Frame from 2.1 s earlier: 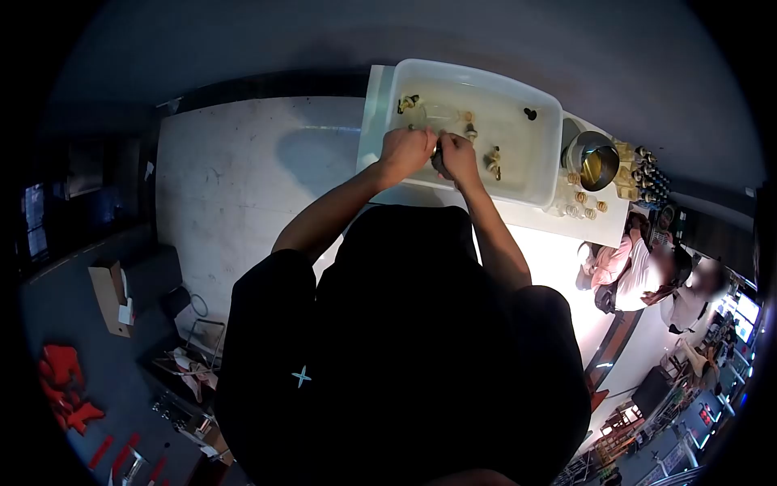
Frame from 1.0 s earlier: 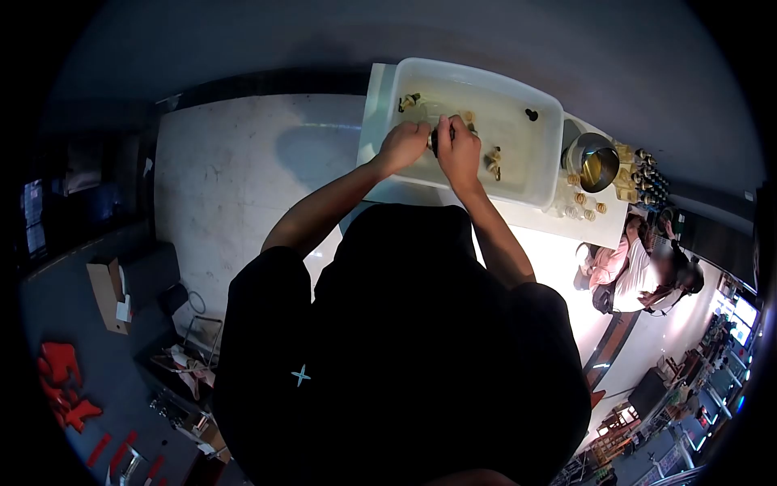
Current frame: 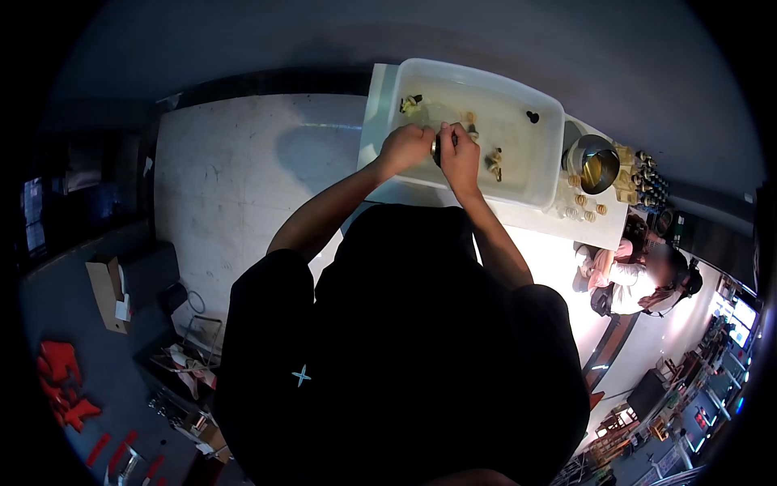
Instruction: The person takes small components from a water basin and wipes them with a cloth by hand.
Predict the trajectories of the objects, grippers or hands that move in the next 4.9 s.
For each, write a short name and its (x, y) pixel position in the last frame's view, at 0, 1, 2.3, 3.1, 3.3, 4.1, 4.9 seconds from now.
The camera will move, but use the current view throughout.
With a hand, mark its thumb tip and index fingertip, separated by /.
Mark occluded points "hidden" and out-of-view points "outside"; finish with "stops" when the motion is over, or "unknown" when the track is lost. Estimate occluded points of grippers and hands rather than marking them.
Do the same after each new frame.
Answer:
dark gray cloth: (441, 148) (457, 154) (473, 152) (466, 148) (471, 152) (470, 160) (461, 162)
gold bottle pourer cap: (435, 146) (440, 129) (444, 141) (439, 139) (438, 142) (443, 150) (437, 156)
black plastic pourer insert: hidden (450, 125) (446, 127) (440, 126) (439, 129) (451, 151) hidden
left hand: (428, 131)/(422, 145) (435, 109)/(426, 142) (438, 128)/(449, 133) (432, 127)/(449, 132) (431, 134)/(450, 136) (444, 158)/(448, 142) (441, 165)/(441, 142)
right hand: (443, 126)/(445, 137) (455, 131)/(452, 125) (464, 151)/(475, 133) (457, 138)/(461, 131) (465, 140)/(467, 133) (457, 148)/(457, 142) (448, 161)/(449, 151)

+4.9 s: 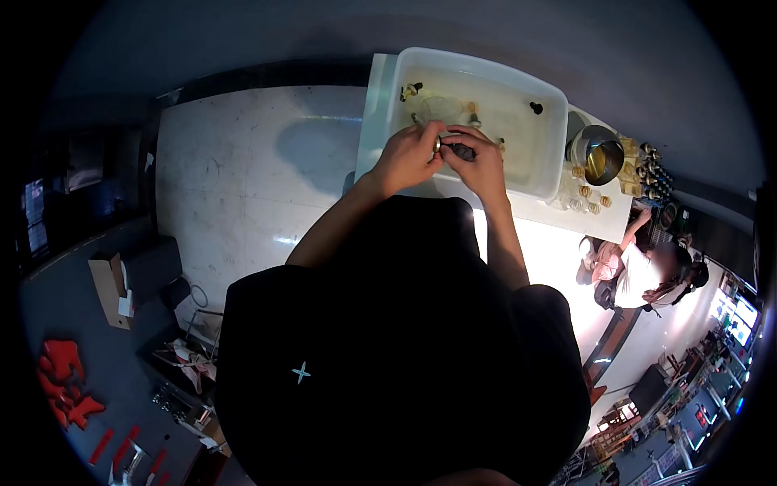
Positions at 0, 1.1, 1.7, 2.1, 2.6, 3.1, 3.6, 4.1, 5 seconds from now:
dark gray cloth: (461, 151) (456, 161) (455, 162) (449, 159) (453, 165) (456, 169) (452, 165) (452, 179) (451, 180)
gold bottle pourer cap: (437, 145) hidden hidden hidden hidden (437, 159) stops
left hand: (441, 154)/(441, 131) (439, 161)/(445, 147) (439, 158)/(445, 146) (432, 157)/(440, 148) (437, 159)/(438, 148) (437, 162)/(434, 151) (432, 158)/(431, 147) (435, 140)/(430, 132) (428, 170)/(422, 161)
right hand: (448, 150)/(449, 140) (443, 157)/(445, 154) (444, 157)/(442, 155) (436, 154)/(436, 154) (441, 155)/(441, 154) (444, 158)/(439, 147) (441, 162)/(441, 155) (446, 158)/(449, 162) (445, 160)/(451, 163)

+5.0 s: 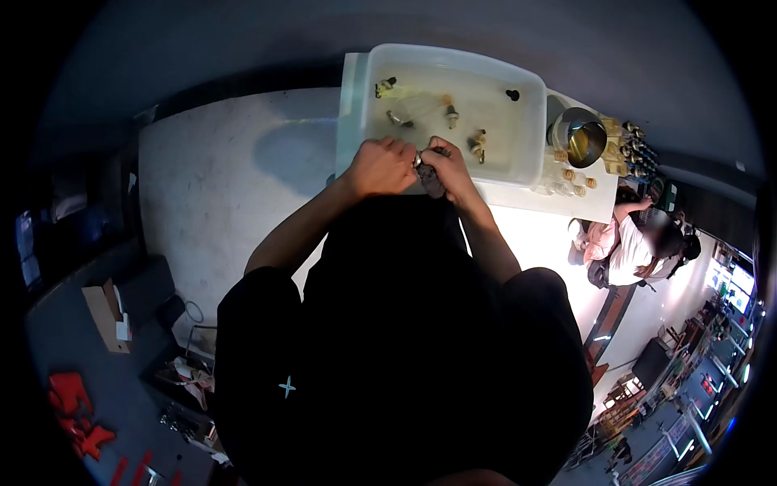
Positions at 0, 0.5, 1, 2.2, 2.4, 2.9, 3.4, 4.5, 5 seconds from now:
dark gray cloth: (431, 176) (438, 154) (435, 156) (460, 153) (460, 153) (466, 148) (465, 152) (480, 142) (485, 141)
gold bottle pourer cap: (418, 159) hidden hidden (404, 122) (412, 126) (414, 136) stops
left hand: (406, 168)/(400, 160) (413, 167)/(404, 159) (414, 162)/(405, 162) (400, 129)/(414, 126) (405, 132)/(417, 127) (407, 144)/(410, 132) (406, 143)/(408, 132) (417, 140)/(407, 141) (414, 145)/(411, 145)
right hand: (423, 157)/(429, 159) (418, 153)/(432, 159) (418, 160)/(429, 160) (446, 146)/(460, 136) (446, 145)/(459, 134) (455, 144)/(458, 133) (455, 144)/(459, 138) (496, 126)/(488, 120) (509, 127)/(493, 120)

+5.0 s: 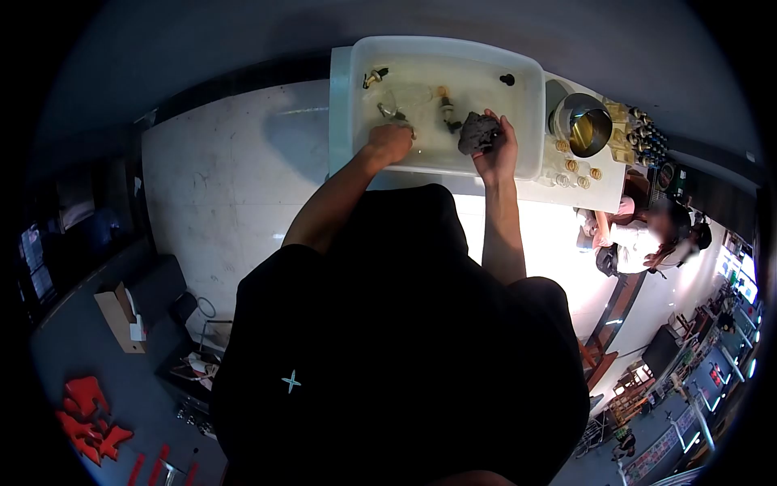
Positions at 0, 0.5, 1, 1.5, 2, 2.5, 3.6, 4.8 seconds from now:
dark gray cloth: (478, 134) (479, 142) (473, 139) (459, 157) (423, 134) (444, 138) hidden (430, 148)
left hand: (406, 140)/(403, 140) (408, 134)/(403, 131) (404, 132)/(399, 127) (401, 136)/(396, 131) (395, 135)/(392, 126) (406, 145)/(400, 140) (431, 139)/(433, 153) (411, 122)/(410, 140)
right hand: (503, 118)/(486, 111) (495, 113)/(484, 122) (497, 116)/(482, 120) (483, 125)/(467, 138) (420, 136)/(436, 113) (443, 136)/(442, 130) (438, 122)/(435, 128) (422, 117)/(422, 127)

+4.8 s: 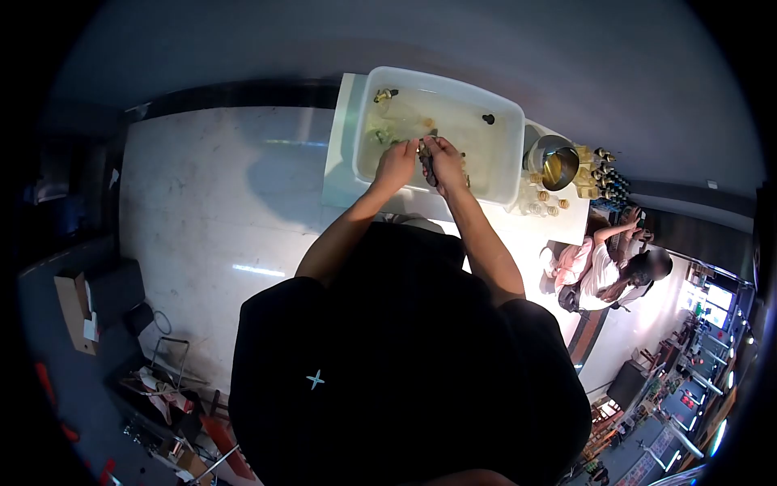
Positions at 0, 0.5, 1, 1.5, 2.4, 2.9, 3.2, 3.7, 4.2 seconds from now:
dark gray cloth: (429, 165) (426, 150) (462, 176) (488, 170) (479, 169) (442, 151) (435, 145) (432, 157) (436, 157)
gold bottle pourer cap: (422, 149) (440, 150) (460, 150) (431, 147) (425, 144) (422, 142) (419, 143) (422, 145) (430, 141)
left hand: (415, 140)/(411, 158) (419, 146)/(406, 156) (460, 147)/(445, 154) (425, 136)/(426, 154) (424, 151)/(417, 154) (419, 133)/(416, 142) (416, 132)/(411, 142) (415, 138)/(414, 151) (426, 135)/(419, 147)
right hand: (425, 137)/(424, 147) (425, 154)/(431, 144) (460, 146)/(457, 153) (498, 149)/(486, 150) (498, 158)/(484, 152) (453, 141)/(454, 135) (436, 136)/(435, 130) (429, 135)/(427, 137) (434, 128)/(431, 133)

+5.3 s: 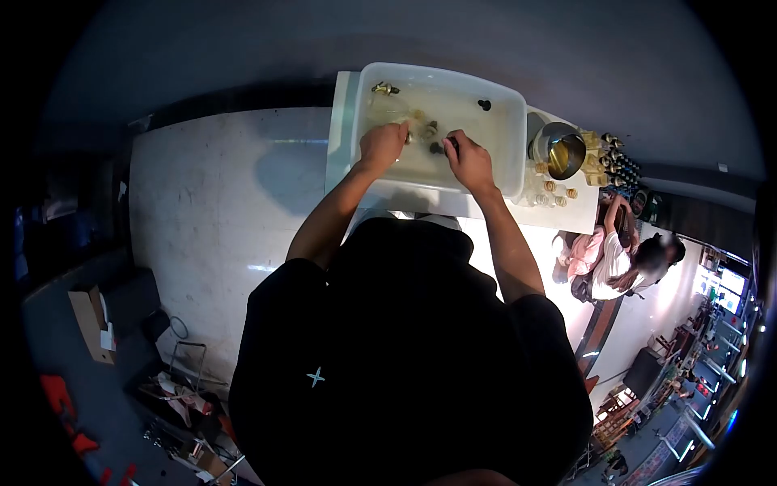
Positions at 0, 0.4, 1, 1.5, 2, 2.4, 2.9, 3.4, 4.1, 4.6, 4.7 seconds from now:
dark gray cloth: (452, 148) (446, 154) (443, 147) (439, 143) (449, 136) (438, 123) (432, 115) (459, 119) (453, 166) stops
gold bottle pourer cap: (408, 137) (416, 140) (429, 144) (424, 141) (416, 139) (425, 144) (424, 143) (424, 144) hidden hidden hidden
left hand: (406, 127)/(400, 140) (400, 159)/(395, 159) (426, 135)/(420, 139) (420, 132)/(418, 139) (414, 131)/(412, 142) (420, 134)/(418, 144) (426, 135)/(418, 147) (426, 133)/(418, 147) (429, 131)/(425, 141) (430, 131)/(428, 134) (432, 135)/(429, 135)
right hand: (446, 142)/(452, 141) (440, 149)/(446, 148) (455, 129)/(442, 131) (446, 127)/(434, 125) (448, 134)/(451, 119) (435, 119)/(439, 105) (429, 112)/(432, 98) (460, 112)/(467, 104) (450, 149)/(452, 148) (447, 151)/(448, 149) (447, 152)/(447, 151)

